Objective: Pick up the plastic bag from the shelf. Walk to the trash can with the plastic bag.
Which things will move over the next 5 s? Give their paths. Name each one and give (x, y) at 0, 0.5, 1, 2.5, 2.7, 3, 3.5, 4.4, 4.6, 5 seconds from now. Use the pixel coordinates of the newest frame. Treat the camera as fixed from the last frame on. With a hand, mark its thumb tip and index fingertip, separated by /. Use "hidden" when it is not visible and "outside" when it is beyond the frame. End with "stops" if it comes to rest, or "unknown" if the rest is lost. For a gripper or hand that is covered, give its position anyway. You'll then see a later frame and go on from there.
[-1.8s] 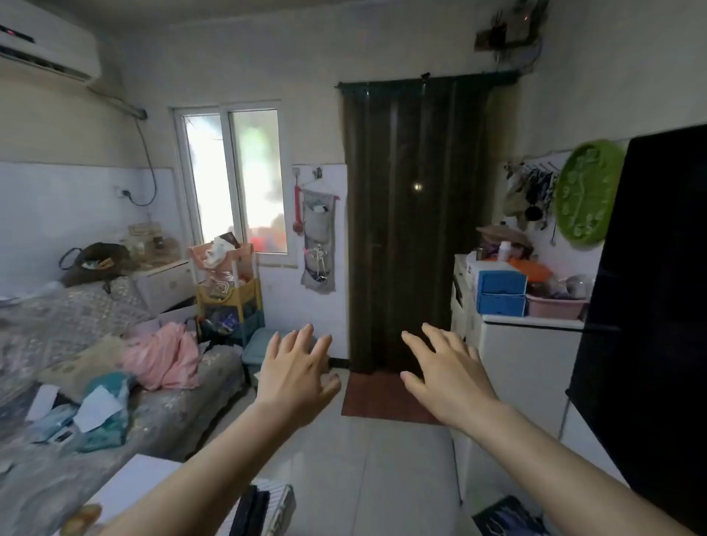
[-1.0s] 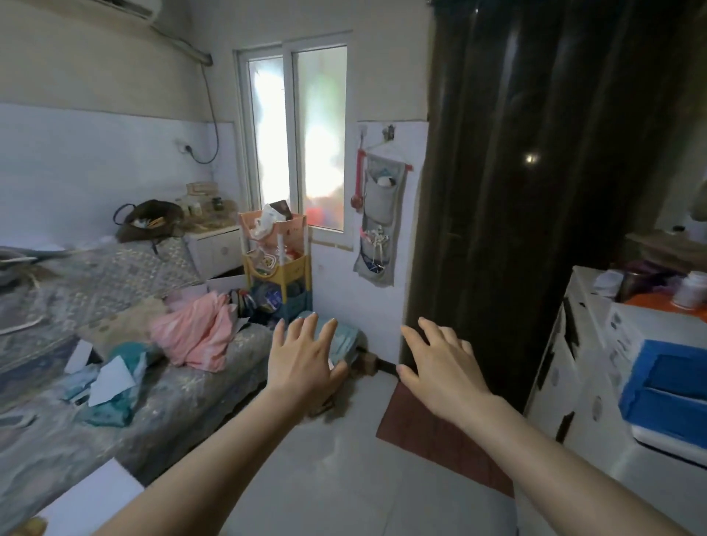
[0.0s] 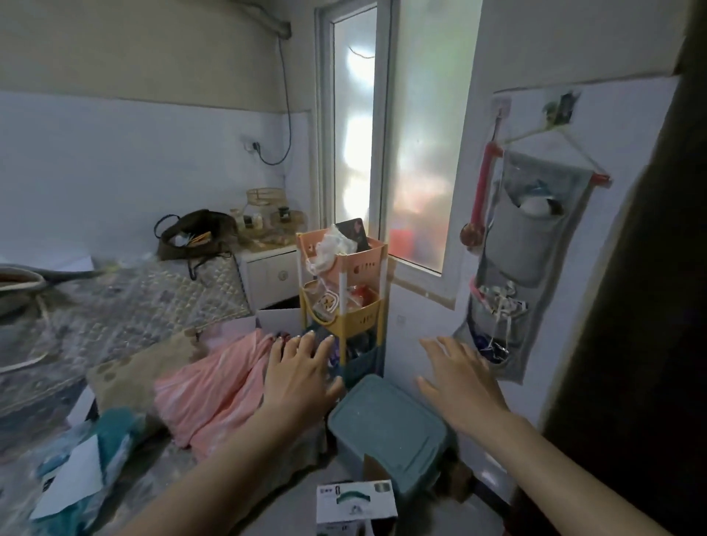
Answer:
clear plastic bag: (329, 250) (329, 250) (329, 250) (316, 229) (310, 219) (322, 224) (367, 302) hidden hidden hidden
left hand: (345, 369)/(332, 326) (295, 294)/(286, 272) (287, 244)/(287, 227) (316, 207)/(318, 211) (312, 196)/(315, 199) (330, 193)/(341, 195) (394, 261)/(394, 269) unknown
right hand: (413, 369)/(421, 332) (346, 281)/(350, 259) (325, 249)/(335, 233) (326, 217)/(330, 214) (322, 204)/(325, 202) (339, 207)/(338, 205) (368, 266)/(375, 271) unknown

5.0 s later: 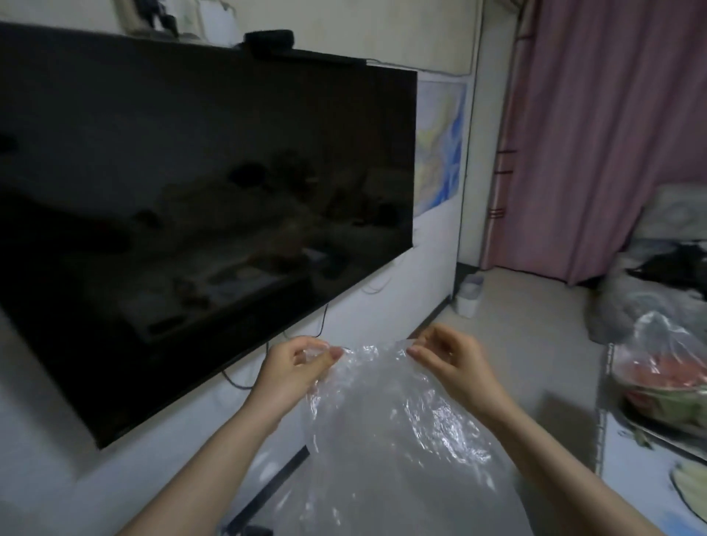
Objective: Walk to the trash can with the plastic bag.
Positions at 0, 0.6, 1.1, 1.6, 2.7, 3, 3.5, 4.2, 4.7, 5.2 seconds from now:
clear plastic bag: (392, 442) (443, 270) (477, 219) (523, 195) (535, 170) (532, 165) (518, 162) (499, 176) (497, 210) (489, 247)
left hand: (343, 351)/(334, 348) (440, 240)/(438, 227) (485, 203)/(482, 202) (515, 186)/(513, 185) (530, 162)/(528, 162) (521, 161)/(519, 161) (497, 174)/(477, 174) (487, 181)/(470, 181) (489, 217)/(475, 219) (484, 253)/(471, 260)
right hand: (407, 348)/(421, 357) (453, 242)/(461, 242) (500, 201)/(504, 203) (543, 182)/(546, 180) (540, 164)/(541, 160) (527, 163)/(528, 157) (509, 160)/(509, 160) (494, 174)/(494, 174) (486, 210)/(489, 210) (481, 248)/(476, 245)

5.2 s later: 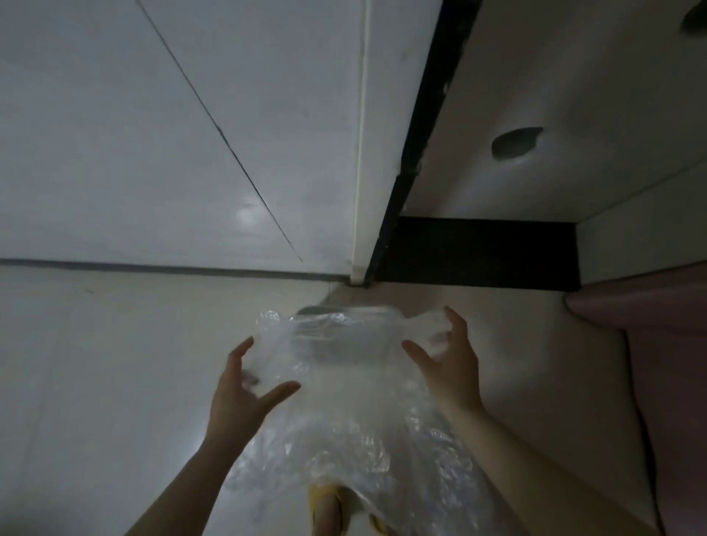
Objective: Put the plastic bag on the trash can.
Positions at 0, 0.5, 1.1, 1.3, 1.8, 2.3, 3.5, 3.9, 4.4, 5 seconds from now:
clear plastic bag: (359, 403) (349, 375) (349, 374) (347, 373) (349, 362) (353, 368) (364, 378) (360, 373) (345, 376) (352, 368)
left hand: (296, 388)/(253, 338) (315, 352)/(282, 319) (328, 360)/(305, 323) (318, 370)/(286, 333) (306, 387)/(290, 356) (298, 383)/(287, 352) (311, 359)/(295, 340) (305, 364)/(287, 345) (292, 355)/(277, 344) (299, 365)/(281, 348)
right hand: (402, 342)/(440, 306) (365, 342)/(393, 305) (347, 358)/(363, 311) (353, 353)/(370, 315) (375, 350)/(396, 315) (386, 360)/(396, 320) (379, 353)/(380, 325) (364, 370)/(365, 337) (361, 351)/(359, 328) (395, 376)/(407, 341)

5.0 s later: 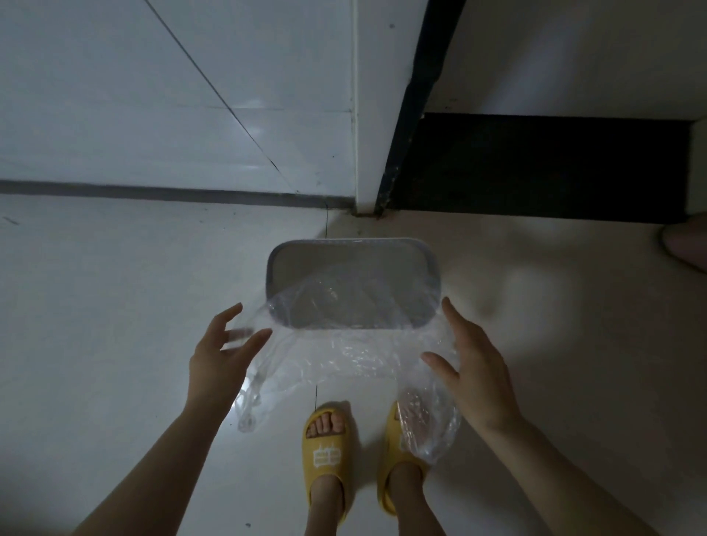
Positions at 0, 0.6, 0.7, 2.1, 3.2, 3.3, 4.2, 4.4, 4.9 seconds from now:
clear plastic bag: (353, 337) (347, 327) (347, 322) (344, 297) (311, 294) (308, 294) (352, 304) (360, 309) (334, 306)
left hand: (270, 330)/(243, 303) (257, 331)/(241, 302) (262, 320)/(248, 292) (277, 306)/(253, 282) (214, 293)/(214, 300) (204, 283)/(205, 292) (242, 239)/(244, 254) (260, 264)/(260, 281) (260, 247)/(248, 225)
right hand: (422, 351)/(445, 296) (413, 301)/(411, 268) (411, 292)/(407, 262) (408, 298)/(407, 264) (275, 288)/(271, 261) (265, 288)/(263, 270) (283, 226)/(293, 222) (288, 234)/(298, 232) (306, 240)/(323, 224)

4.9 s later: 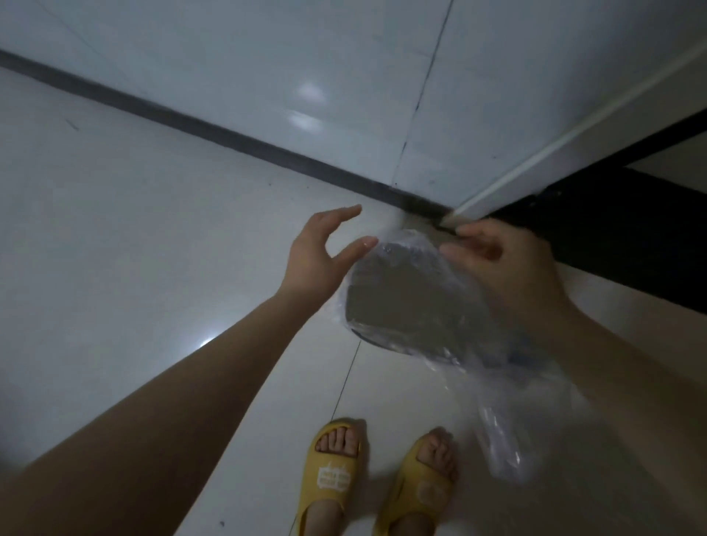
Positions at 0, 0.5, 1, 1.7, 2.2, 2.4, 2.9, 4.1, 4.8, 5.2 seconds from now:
clear plastic bag: (442, 332) (472, 324) (493, 305) (519, 312) (505, 334) (483, 324) (477, 321) (440, 308) (456, 314) (453, 314)
left hand: (373, 236)/(359, 205) (457, 253)/(439, 246) (483, 244)/(458, 246) (535, 267)/(532, 253) (527, 340)/(514, 260) (482, 363)/(511, 260) (430, 371)/(486, 250) (371, 347)/(363, 250) (371, 354)/(396, 234) (363, 351)/(389, 238)
right hand: (438, 245)/(452, 231) (516, 308)/(531, 302) (562, 283)/(570, 294) (632, 241)/(604, 234) (539, 386)/(582, 313) (505, 393)/(564, 314) (507, 396)/(560, 309) (426, 372)/(443, 254) (519, 376)/(574, 277) (514, 370)/(535, 291)

